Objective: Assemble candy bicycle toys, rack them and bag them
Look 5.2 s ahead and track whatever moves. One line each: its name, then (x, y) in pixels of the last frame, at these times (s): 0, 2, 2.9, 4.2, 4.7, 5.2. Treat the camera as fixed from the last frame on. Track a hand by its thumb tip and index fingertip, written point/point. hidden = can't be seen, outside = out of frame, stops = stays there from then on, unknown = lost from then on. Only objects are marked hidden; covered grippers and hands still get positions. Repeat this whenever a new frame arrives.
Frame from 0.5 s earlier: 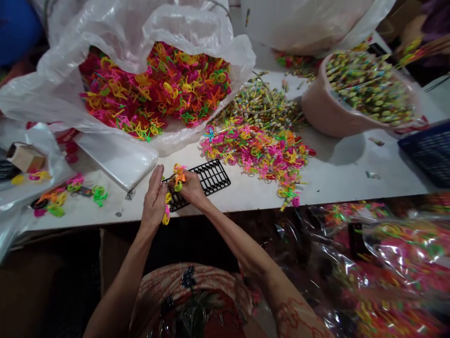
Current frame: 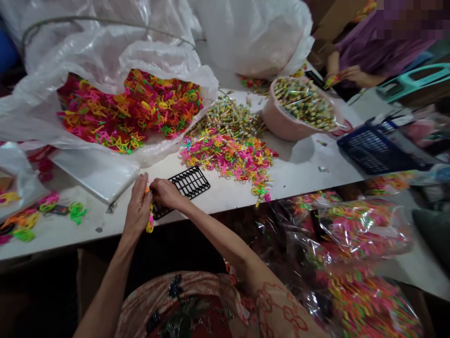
pink candy bicycle toy: hidden hidden (183, 147) (152, 176) stops
pink and yellow candy bicycle toy: hidden hidden hidden (171, 162) (170, 154) (169, 190)
left hand: (152, 190)/(145, 174) (167, 196)/(158, 175) (164, 193)/(159, 175) (164, 191)/(160, 172) (141, 192)/(140, 171) (160, 192)/(160, 174)
right hand: (152, 194)/(149, 192) (160, 212)/(156, 210) (189, 147)/(185, 149) (160, 188)/(154, 187) (179, 155)/(174, 159) (175, 203)/(174, 199)

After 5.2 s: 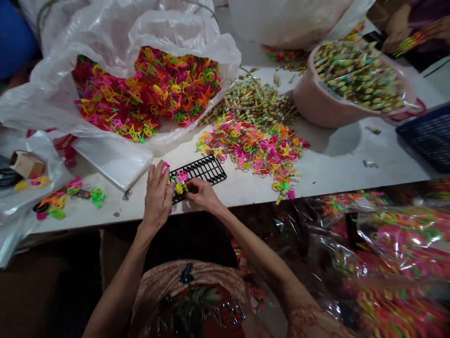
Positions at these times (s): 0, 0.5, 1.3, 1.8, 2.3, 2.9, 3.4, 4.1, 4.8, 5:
pink and yellow candy bicycle toy: (180, 181) (185, 188) (172, 203) stops
green, pink and yellow candy bicycle toy: hidden hidden (227, 146) (188, 164) (171, 172) (173, 166) (170, 167) (165, 164) hidden hidden
left hand: (172, 184)/(171, 165) (171, 183)/(171, 164) (177, 185)/(175, 166) (173, 181)/(171, 163) (174, 181)/(171, 159) (175, 180)/(171, 156) (172, 178)/(170, 157) (171, 178)/(172, 160) stops
right hand: (187, 195)/(186, 191) (175, 197)/(179, 196) (231, 149)/(224, 151) (184, 175)/(187, 172) (172, 178)/(173, 178) (173, 172)/(173, 173) (174, 170)/(172, 171) (171, 172)/(166, 170) (180, 174)/(176, 171) (181, 172)/(178, 174)

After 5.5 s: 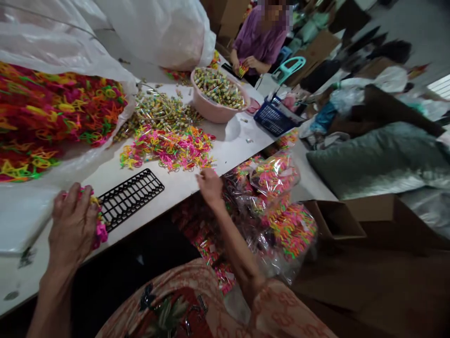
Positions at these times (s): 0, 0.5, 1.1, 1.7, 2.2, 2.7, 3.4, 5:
green and pink candy bicycle toy: (202, 172) (179, 186) (119, 208) (108, 229) stops
yellow candy bicycle toy: hidden hidden hidden (127, 158) (121, 168) (109, 181) (95, 191) hidden
left hand: (95, 207)/(92, 182) (97, 202)/(95, 186) (94, 202)/(94, 183) (99, 207)/(91, 188) (101, 204)/(98, 189) (96, 206)/(95, 192) (101, 205)/(94, 183) (111, 197)/(109, 180)
right hand: (190, 178)/(190, 178) (176, 195)/(177, 192) (121, 214)/(120, 216) (141, 171)/(134, 169) (129, 168)/(127, 171) (99, 194)/(100, 194) (103, 202)/(99, 201) (124, 211)/(126, 210)

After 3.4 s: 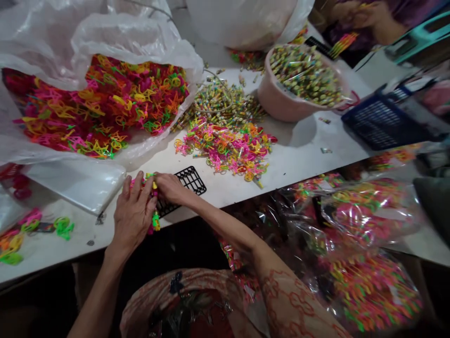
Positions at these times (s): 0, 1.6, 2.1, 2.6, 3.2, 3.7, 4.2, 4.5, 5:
orange, pink and lime candy bicycle toy: hidden (182, 197) (165, 217) (166, 219) (166, 219) (166, 219) (166, 219) hidden hidden
bright pink candy bicycle toy: hidden hidden hidden (243, 148) (240, 148) (191, 179) (177, 175) (163, 182) hidden
left hand: (155, 200)/(152, 177) (165, 194)/(164, 175) unknown
right hand: (155, 192)/(152, 189) (171, 207)/(173, 206) (176, 206)/(173, 203) (246, 158)/(238, 156) (239, 156)/(241, 159) (182, 187)/(187, 187) (171, 182)/(173, 185) (166, 189)/(163, 188) (241, 156)/(235, 154)

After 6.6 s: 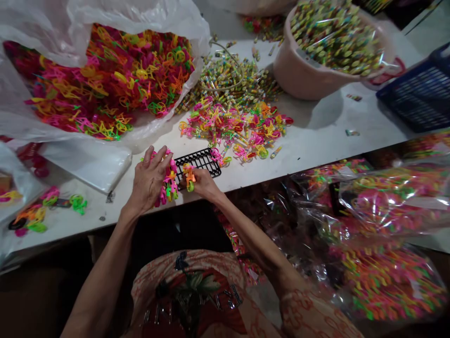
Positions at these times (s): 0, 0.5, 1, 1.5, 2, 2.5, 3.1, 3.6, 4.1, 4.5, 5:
orange and green candy bicycle toy: (188, 177) (189, 181) (171, 198) (171, 198) (171, 198) hidden hidden hidden hidden hidden hidden
pink and lime candy bicycle toy: hidden hidden (226, 145) (192, 166) (186, 164) (176, 163) hidden hidden hidden hidden hidden
yellow and pink candy bicycle toy: hidden hidden hidden hidden hidden hidden (194, 170) (178, 190) stops
yellow multicolour candy bicycle toy: hidden hidden hidden hidden hidden hidden hidden hidden (216, 116) (214, 135) (195, 152)
left hand: (164, 167)/(173, 155) (171, 168)/(175, 156) (172, 180)/(174, 161) (173, 176)/(172, 156) (173, 177)/(172, 156) (175, 177)/(179, 159) (175, 174)/(179, 157) (179, 177)/(179, 155) stops
right hand: (184, 182)/(185, 185) (186, 183)/(188, 190) (221, 156)/(213, 156) (191, 171)/(192, 171) (175, 166)/(181, 166) (180, 166)/(178, 164) (189, 177)/(187, 175) (185, 188)/(179, 188) (217, 124)/(210, 125) (214, 139)/(210, 141) (200, 159)/(201, 158)

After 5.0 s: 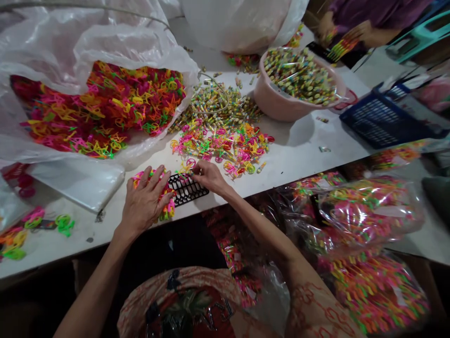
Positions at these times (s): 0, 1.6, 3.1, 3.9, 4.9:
red and yellow candy bicycle toy: hidden hidden hidden (215, 170) (170, 176)
left hand: (171, 192)/(171, 172) (169, 190)/(173, 173) (169, 196)/(176, 173) (171, 193)/(175, 183) (171, 193)/(176, 171)

